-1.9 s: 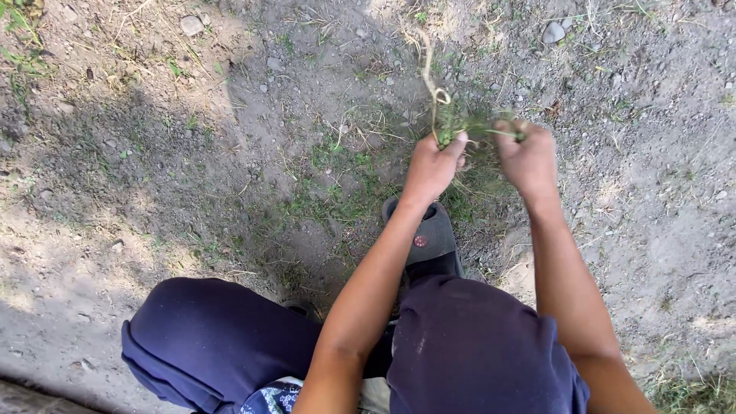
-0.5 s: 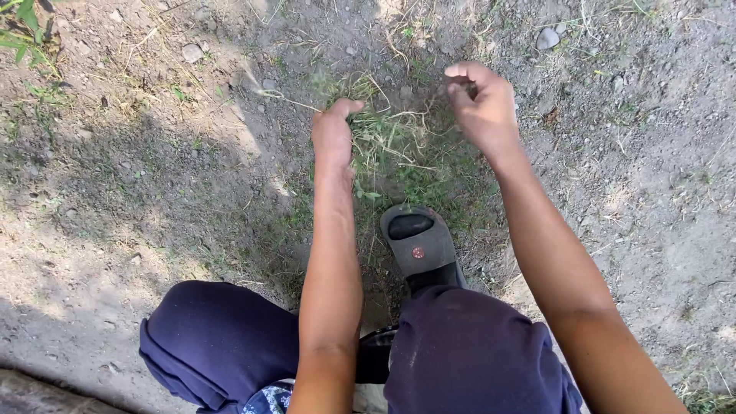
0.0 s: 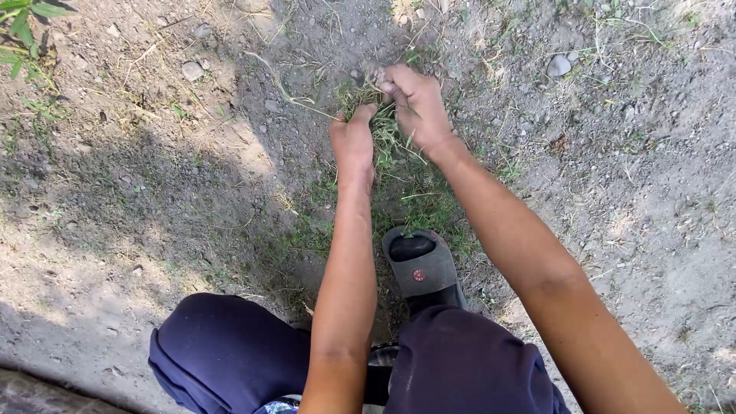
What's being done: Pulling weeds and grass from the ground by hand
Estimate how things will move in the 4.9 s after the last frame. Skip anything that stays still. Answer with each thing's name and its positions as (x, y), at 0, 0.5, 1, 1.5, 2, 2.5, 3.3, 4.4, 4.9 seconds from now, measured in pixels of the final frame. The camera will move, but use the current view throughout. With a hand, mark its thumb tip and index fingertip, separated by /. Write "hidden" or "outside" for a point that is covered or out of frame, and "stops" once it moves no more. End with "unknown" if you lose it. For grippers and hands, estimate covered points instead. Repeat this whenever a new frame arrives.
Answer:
bundle of weeds and grass: (374, 118) (434, 132) (396, 120) (396, 118) (395, 133) (382, 183) (401, 177) (433, 163) (430, 164)
left hand: (373, 104)/(343, 113) (435, 125)/(410, 105) (389, 107)/(358, 105) (393, 108)/(362, 109) (390, 127)/(358, 127) (370, 181)/(348, 160) (396, 175)/(370, 155) (434, 154)/(403, 134) (430, 157)/(400, 135)
right hand: (387, 83)/(383, 95) (488, 71)/(481, 80) (435, 54)/(428, 63) (413, 69)/(419, 55) (437, 86)/(441, 96) (492, 133)/(484, 123) (439, 131)/(433, 132) (473, 143)/(464, 133) (488, 128)/(479, 86)

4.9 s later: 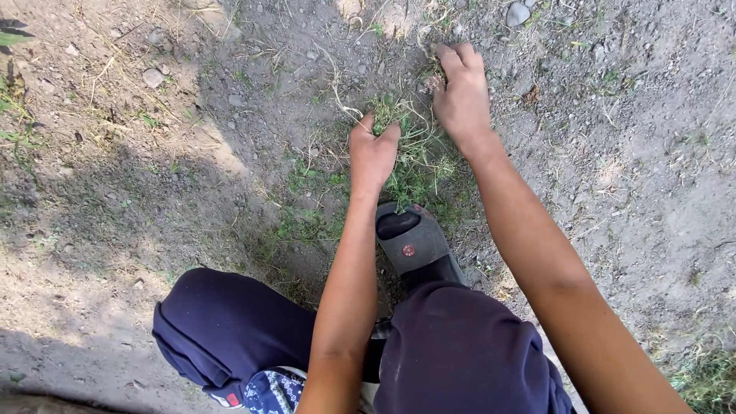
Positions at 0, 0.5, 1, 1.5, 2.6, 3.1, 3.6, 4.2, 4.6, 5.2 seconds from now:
bundle of weeds and grass: (400, 135) (408, 130) (389, 123) (295, 171) (336, 151) (306, 152) (300, 177) (201, 335) outside (240, 282)
left hand: (397, 126)/(368, 110) (405, 124)/(376, 108) (380, 110)/(352, 112) (267, 161)/(267, 171) (325, 139)/(324, 144) (291, 143)/(273, 151) (284, 172)/(279, 181) (200, 353)/(199, 322) outside (242, 292)/(240, 283)
right hand: (454, 89)/(437, 46) (426, 70)/(434, 68) (438, 53)/(421, 53) (339, 132)/(320, 130) (334, 93)/(354, 116) (417, 92)/(411, 108) (381, 147)/(380, 163) (221, 383)/(186, 352) unknown

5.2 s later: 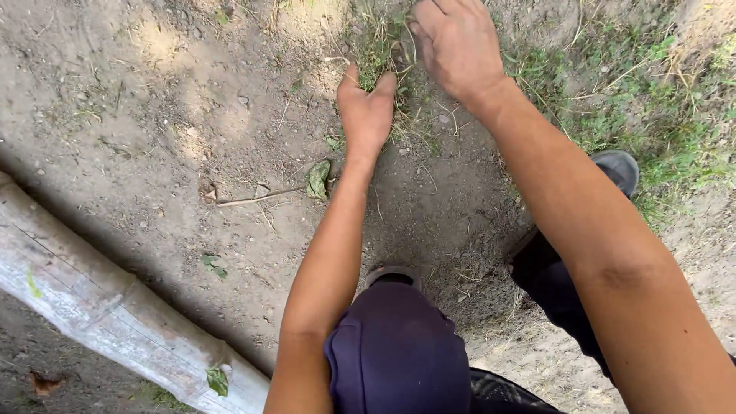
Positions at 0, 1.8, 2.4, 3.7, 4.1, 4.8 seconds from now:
bundle of weeds and grass: (383, 60) (504, 107) (480, 99) (460, 98) (462, 106) (508, 124)
left hand: (388, 74)/(363, 61) (514, 108)/(466, 88) (493, 99)/(439, 86) (471, 94)/(426, 87) (473, 97)/(422, 87) (519, 121)/(495, 116)

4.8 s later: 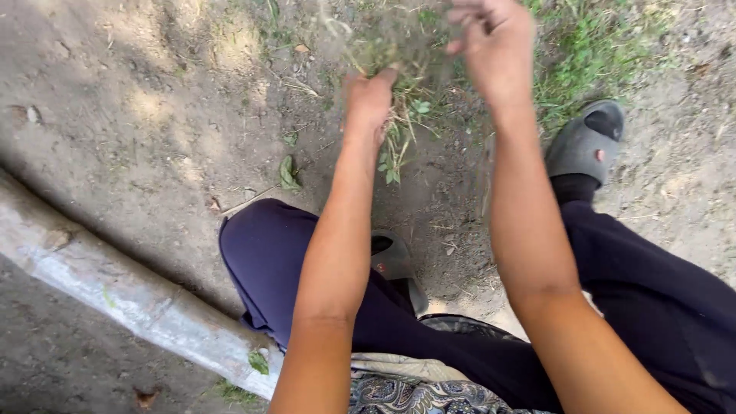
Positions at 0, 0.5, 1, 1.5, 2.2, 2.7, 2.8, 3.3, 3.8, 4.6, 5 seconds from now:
bundle of weeds and grass: (393, 75) (410, 80) (414, 78) (410, 83) (424, 82) (437, 72) (437, 72) (442, 67) (433, 47) (424, 21) (425, 34)
left hand: (393, 69)/(387, 72) (411, 67)/(374, 68) (415, 67)/(376, 69) (413, 73)/(372, 73) (419, 66)/(413, 88) (439, 56)/(398, 59) (439, 56)/(398, 59) (452, 51)/(405, 58) (439, 15)/(397, 35) (422, 0)/(382, 9) (432, 22)/(392, 25)
right hand: (468, 30)/(444, 13) (441, 64)/(433, 40) (432, 57)/(446, 44) (436, 52)/(442, 66) (454, 88)/(442, 75) (477, 34)/(478, 33) (476, 30)/(472, 26) (483, 39)/(479, 36) (449, 36)/(452, 18) outside outside

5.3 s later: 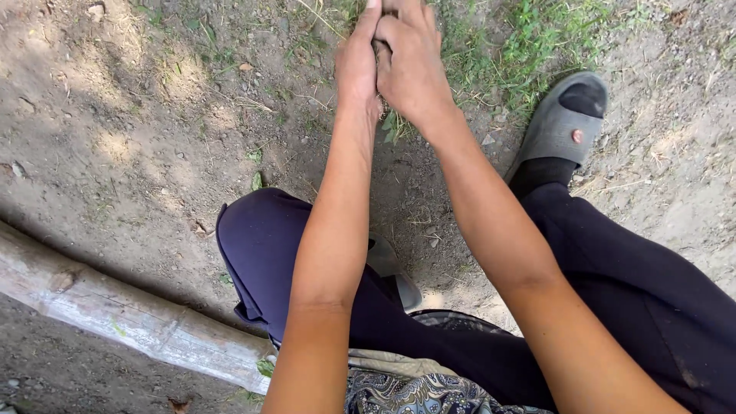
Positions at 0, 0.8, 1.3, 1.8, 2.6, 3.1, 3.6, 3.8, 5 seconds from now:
bundle of weeds and grass: (370, 34) (453, 58) (462, 48) (448, 46) (404, 13) (402, 22) (404, 25) (397, 35) (468, 64)
left hand: (376, 2)/(389, 14) (477, 43)/(433, 44) (487, 38)/(437, 45) (462, 31)/(417, 39) outside/(364, 16) outside/(364, 25) outside/(364, 24) (394, 1)/(363, 28) (493, 51)/(458, 39)
right hand: (384, 44)/(377, 48) outside outside (499, 7)/outside outside outside outside outside (583, 105)/(552, 85)

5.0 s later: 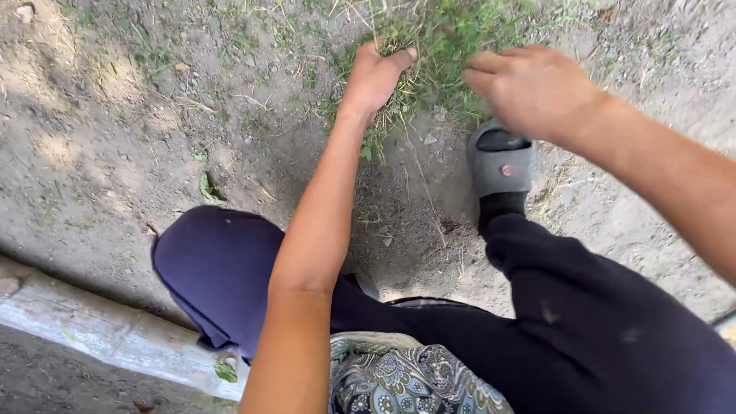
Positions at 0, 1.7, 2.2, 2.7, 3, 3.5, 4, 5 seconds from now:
bundle of weeds and grass: (397, 63) (449, 37) (435, 28) (493, 46) (505, 47) (502, 27) outside (485, 9)
left hand: (415, 50)/(388, 39) (453, 6)/(402, 25) outside (508, 30)/(498, 34) (520, 31)/(516, 34) outside/(484, 8) outside outside
right hand: (500, 103)/(471, 84) outside (463, 35)/outside outside outside (507, 17)/(510, 11) outside outside

